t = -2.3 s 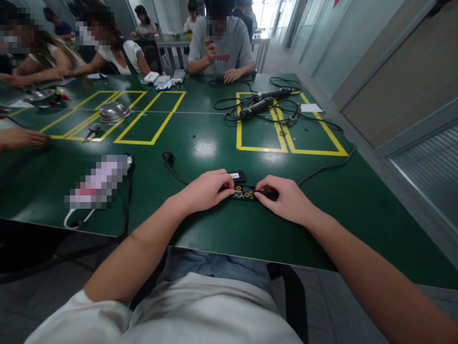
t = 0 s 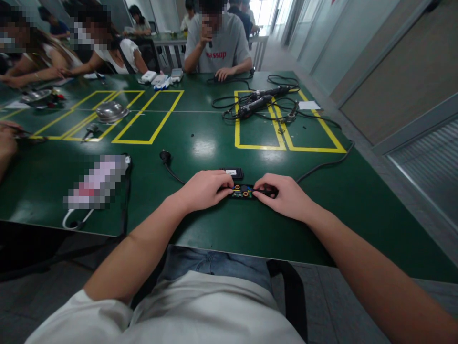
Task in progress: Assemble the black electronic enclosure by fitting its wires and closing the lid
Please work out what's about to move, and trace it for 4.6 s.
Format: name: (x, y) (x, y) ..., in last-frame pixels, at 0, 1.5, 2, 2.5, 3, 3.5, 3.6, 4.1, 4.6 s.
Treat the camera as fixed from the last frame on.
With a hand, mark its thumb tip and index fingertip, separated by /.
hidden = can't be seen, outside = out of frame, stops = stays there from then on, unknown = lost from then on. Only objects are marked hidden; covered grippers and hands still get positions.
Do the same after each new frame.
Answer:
black enclosure lid with white label: (231, 174) (231, 174) (231, 174) (231, 172) (241, 187) (238, 176) (232, 174) stops
left hand: (230, 190)/(229, 192) (227, 190)/(229, 193) (223, 192)/(229, 192) (224, 177)/(233, 172) (232, 192)/(244, 185) (229, 184)/(236, 173) (225, 181)/(229, 174) (229, 190)/(227, 190) (230, 190)/(227, 193)
right hand: (254, 193)/(253, 194) (256, 191)/(256, 195) (256, 191)/(257, 196) (256, 191)/(255, 195) (261, 194)/(254, 183) (259, 194)/(256, 184) (256, 193)/(256, 186) (253, 193)/(255, 194) (256, 192)/(256, 195)

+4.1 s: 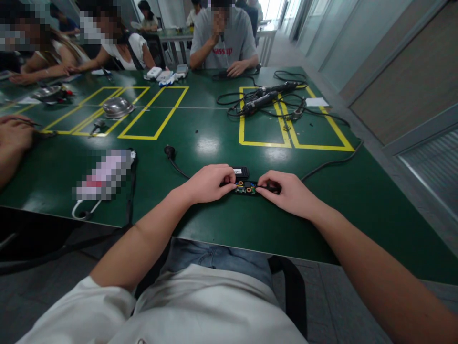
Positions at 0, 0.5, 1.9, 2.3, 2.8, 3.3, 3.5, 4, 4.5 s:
black enclosure lid with white label: (237, 173) (237, 173) (242, 174) (238, 174) (238, 173) (238, 173) (238, 173) (238, 174) (245, 185)
left hand: (232, 186)/(230, 187) (233, 187)/(230, 189) (235, 179)/(241, 170) (232, 183)/(232, 184) (232, 183)/(231, 186) (231, 186)/(231, 188) (230, 184)/(231, 187) (230, 177)/(240, 175) (239, 190)/(247, 184)
right hand: (256, 189)/(258, 191) (259, 189)/(259, 191) (262, 192)/(257, 177) (258, 192)/(258, 190) (259, 189)/(258, 189) (261, 189)/(259, 190) (261, 188)/(260, 190) (261, 189)/(261, 191) (265, 193)/(259, 184)

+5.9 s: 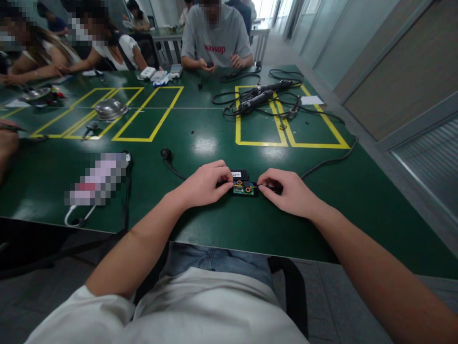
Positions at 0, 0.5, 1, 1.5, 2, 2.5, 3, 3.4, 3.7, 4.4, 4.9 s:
black enclosure lid with white label: (236, 175) (236, 173) (244, 186) (235, 172) (237, 173) (237, 173) (235, 172) (245, 186) (246, 185) (246, 188) (235, 173)
left hand: (230, 185)/(229, 188) (229, 177)/(236, 174) (239, 192)/(246, 186) (229, 178)/(232, 172) (232, 187)/(229, 189) (232, 186)/(231, 190) (230, 177)/(236, 173) (238, 192)/(248, 188) (237, 192)/(246, 186) (238, 195)/(251, 188) (230, 178)/(234, 172)
right hand: (259, 188)/(258, 190) (261, 190)/(258, 189) (263, 193)/(258, 178) (260, 192)/(259, 185) (256, 190)/(256, 191) (261, 188)/(260, 192) (262, 191)/(259, 187) (268, 195)/(260, 177) (267, 196)/(259, 180) (267, 197)/(258, 181) (261, 193)/(262, 183)

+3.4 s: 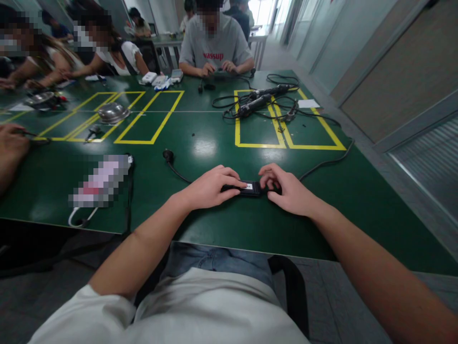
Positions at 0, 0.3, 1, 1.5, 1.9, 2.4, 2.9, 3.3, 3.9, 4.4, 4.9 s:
black enclosure lid with white label: (245, 187) (246, 186) (246, 189) (235, 175) (237, 178) (237, 178) (238, 180) (247, 177) (245, 190) (237, 178) (238, 179)
left hand: (239, 193)/(248, 189) (237, 193)/(246, 187) (238, 196)/(251, 189) (230, 180)/(234, 174) (236, 193)/(234, 193) (240, 196)/(237, 198) (238, 189)/(244, 183) (241, 189)/(252, 180) (241, 199)/(250, 192) (234, 182)/(237, 181) (234, 194)/(231, 194)
right hand: (268, 196)/(260, 179) (267, 197)/(259, 182) (266, 198)/(258, 182) (261, 194)/(261, 184) (259, 193)/(258, 194) (263, 194)/(260, 197) (264, 197)/(259, 198) (273, 196)/(266, 187) (265, 197)/(259, 188) (259, 194)/(260, 191) (256, 194)/(257, 195)

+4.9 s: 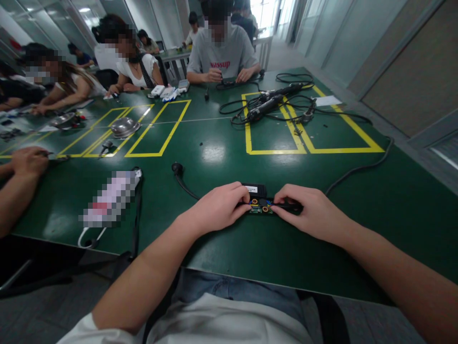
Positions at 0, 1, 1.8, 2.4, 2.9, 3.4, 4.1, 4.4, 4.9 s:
black enclosure lid with white label: (252, 190) (259, 186) (249, 186) (249, 187) (249, 187) (261, 201) (249, 186) stops
left hand: (248, 207)/(244, 207) (248, 195)/(259, 179) (244, 193)/(246, 187) (243, 202)/(242, 204) (243, 192)/(250, 189) (253, 206)/(263, 199) (243, 196)/(242, 195) (244, 205)/(241, 206) (244, 201)/(242, 206)
right hand: (273, 206)/(275, 208) (284, 207)/(277, 198) (279, 207)/(278, 202) (277, 204)/(277, 206) (280, 204)/(276, 203) (284, 207)/(277, 195) (276, 206)/(277, 205) (274, 206)/(276, 207) (280, 203)/(282, 207)

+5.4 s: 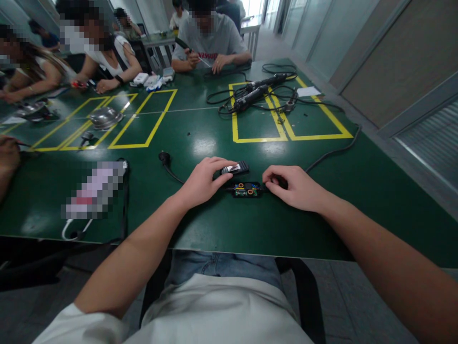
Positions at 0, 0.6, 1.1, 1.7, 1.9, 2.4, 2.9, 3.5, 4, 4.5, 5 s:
black enclosure lid with white label: (234, 168) (248, 188) (238, 171) (235, 174) (235, 174) (235, 173) (246, 187) (240, 172) (236, 175) stops
left hand: (231, 175)/(238, 167) (241, 196)/(252, 189) (233, 180)/(236, 174) (233, 191)/(229, 193) (232, 187)/(229, 191) (231, 178)/(239, 174) (241, 196)/(252, 187) (239, 182)/(246, 173) (235, 193)/(231, 194) (236, 192)/(233, 195) (233, 179)/(239, 176)
right hand: (267, 185)/(266, 187) (268, 187)/(265, 187) (266, 187)/(266, 188) (258, 191)/(260, 192) (261, 188)/(261, 191) (263, 188)/(261, 188) (268, 190)/(261, 183) (267, 191)/(264, 187) (260, 192)/(262, 193) stops

